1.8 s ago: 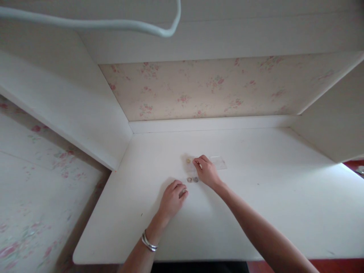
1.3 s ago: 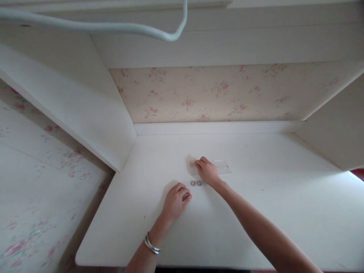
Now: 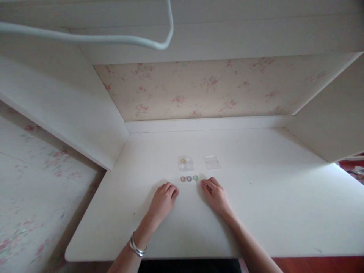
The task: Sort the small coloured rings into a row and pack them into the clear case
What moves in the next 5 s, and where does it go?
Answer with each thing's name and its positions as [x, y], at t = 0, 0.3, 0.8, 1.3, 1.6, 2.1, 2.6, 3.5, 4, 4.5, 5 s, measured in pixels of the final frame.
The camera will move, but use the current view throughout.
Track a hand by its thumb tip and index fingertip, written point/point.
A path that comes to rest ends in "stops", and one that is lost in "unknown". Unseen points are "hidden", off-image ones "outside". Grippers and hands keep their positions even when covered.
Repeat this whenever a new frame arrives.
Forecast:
left hand: [177, 192]/[178, 194] [176, 193]/[177, 196] [179, 165]/[181, 166] [177, 165]/[178, 166] [178, 180]/[179, 181] [178, 180]/[179, 181] [176, 180]/[178, 181] [176, 181]/[178, 181] [178, 183]/[180, 183] [183, 182]/[185, 180] [183, 181]/[186, 181]
right hand: [204, 184]/[200, 184] [204, 183]/[200, 184] [204, 183]/[200, 184] [205, 182]/[201, 183] [204, 183]/[200, 184] [191, 184]/[189, 183] [185, 182]/[183, 181] [187, 169]/[185, 169] [205, 178]/[203, 180] stops

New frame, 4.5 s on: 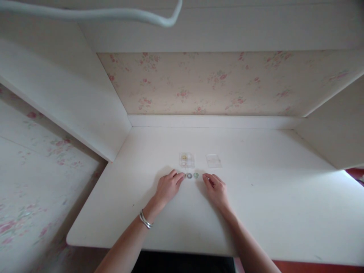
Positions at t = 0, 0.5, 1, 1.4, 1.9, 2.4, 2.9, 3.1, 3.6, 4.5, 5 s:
left hand: [183, 179]/[185, 176] [183, 178]/[186, 178] [184, 168]/[185, 168] [179, 169]/[183, 165] [176, 178]/[180, 176] [177, 179]/[180, 178] [176, 180]/[180, 179] [176, 180]/[180, 179] [178, 181]/[182, 181] [185, 178]/[187, 178] [183, 175]/[185, 176]
right hand: [206, 177]/[202, 177] [206, 177]/[202, 177] [205, 177]/[201, 177] [204, 177]/[201, 177] [188, 182]/[185, 177] [185, 179]/[182, 178] [187, 169]/[185, 168] [186, 164]/[184, 165] [203, 176]/[200, 175] [206, 178]/[202, 178] [206, 178]/[202, 178]

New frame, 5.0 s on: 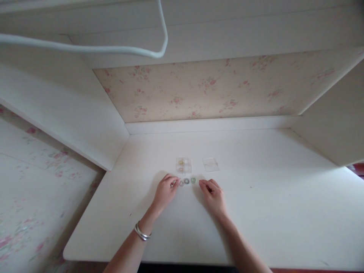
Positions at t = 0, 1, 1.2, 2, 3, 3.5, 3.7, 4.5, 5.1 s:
pinkish-brown ring: [181, 183] [181, 183] [181, 183] [181, 183] [181, 183] [179, 171] stops
left hand: [179, 181]/[181, 181] [169, 183]/[171, 181] [169, 182]/[171, 181] [170, 185]/[174, 186] [179, 187]/[182, 188] [178, 173]/[180, 174] [180, 169]/[181, 170] [177, 182]/[178, 184] [176, 183]/[179, 186]
right hand: [201, 183]/[198, 183] [185, 187]/[181, 184] [183, 185]/[182, 188] [183, 170]/[181, 172] [201, 183]/[198, 183] [202, 182]/[199, 182] [203, 182]/[199, 182] [189, 183]/[186, 182] [190, 184]/[187, 184]

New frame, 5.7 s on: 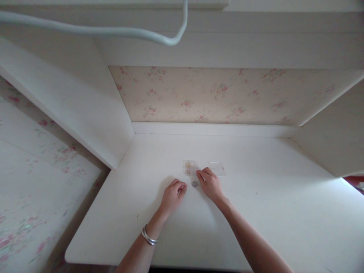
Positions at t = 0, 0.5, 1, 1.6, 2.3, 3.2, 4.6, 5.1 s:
left hand: [185, 187]/[188, 188] [191, 187]/[193, 190] [195, 187]/[197, 187] [196, 179]/[199, 178] [186, 183]/[188, 184] [186, 186]/[189, 188] [186, 187]/[190, 188] [195, 188]/[197, 188]
right hand: [199, 174]/[196, 174] [210, 184]/[207, 184] [211, 184]/[207, 183] [211, 183]/[207, 184] [207, 187]/[203, 186] [196, 187]/[194, 186] [210, 179]/[208, 180] [211, 186]/[207, 186]

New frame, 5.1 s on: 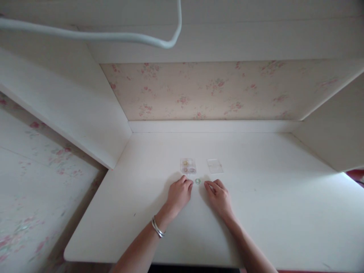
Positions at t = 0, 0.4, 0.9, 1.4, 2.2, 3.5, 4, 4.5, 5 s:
blue-grey ring: [192, 183] [192, 183] [192, 183] [191, 184] [191, 187] [192, 168] stops
left hand: [192, 186]/[194, 186] [194, 184]/[196, 185] [194, 170]/[197, 169] [186, 186]/[190, 183] [190, 192]/[192, 190] [192, 169]/[194, 169] [200, 188]/[202, 186] [195, 186]/[197, 188] [195, 184]/[196, 185]
right hand: [207, 184]/[205, 184] [209, 184]/[205, 184] [210, 183]/[206, 184] [195, 188]/[193, 186] [196, 171]/[193, 171] [205, 183]/[201, 184] [208, 178]/[206, 179] [197, 164]/[195, 164] [201, 171]/[198, 171]

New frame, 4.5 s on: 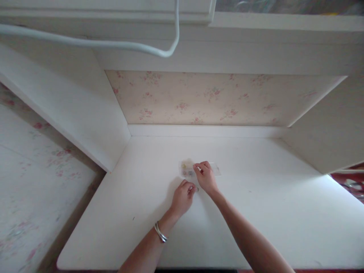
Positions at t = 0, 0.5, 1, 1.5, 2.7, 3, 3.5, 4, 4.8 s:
green ring: [197, 190] [197, 190] [197, 188] [197, 189] [196, 172] [191, 165] stops
clear plastic case lid: [214, 169] [214, 169] [214, 169] [214, 169] [214, 169] [214, 169] [213, 169] [212, 169] [198, 179]
left hand: [194, 188]/[196, 190] [194, 186]/[195, 187] [191, 176]/[192, 177] [189, 162]/[189, 162] [178, 178]/[180, 179] [177, 179]/[180, 179] [178, 179]/[179, 180] [178, 180]/[180, 181] [188, 187]/[182, 172]
right hand: [195, 166]/[193, 166] [199, 173]/[197, 173] [199, 191]/[196, 191] [200, 190]/[197, 192] [197, 173]/[194, 174] [193, 165]/[191, 167] [206, 167]/[204, 167] [211, 177]/[210, 177] [211, 173]/[209, 175]

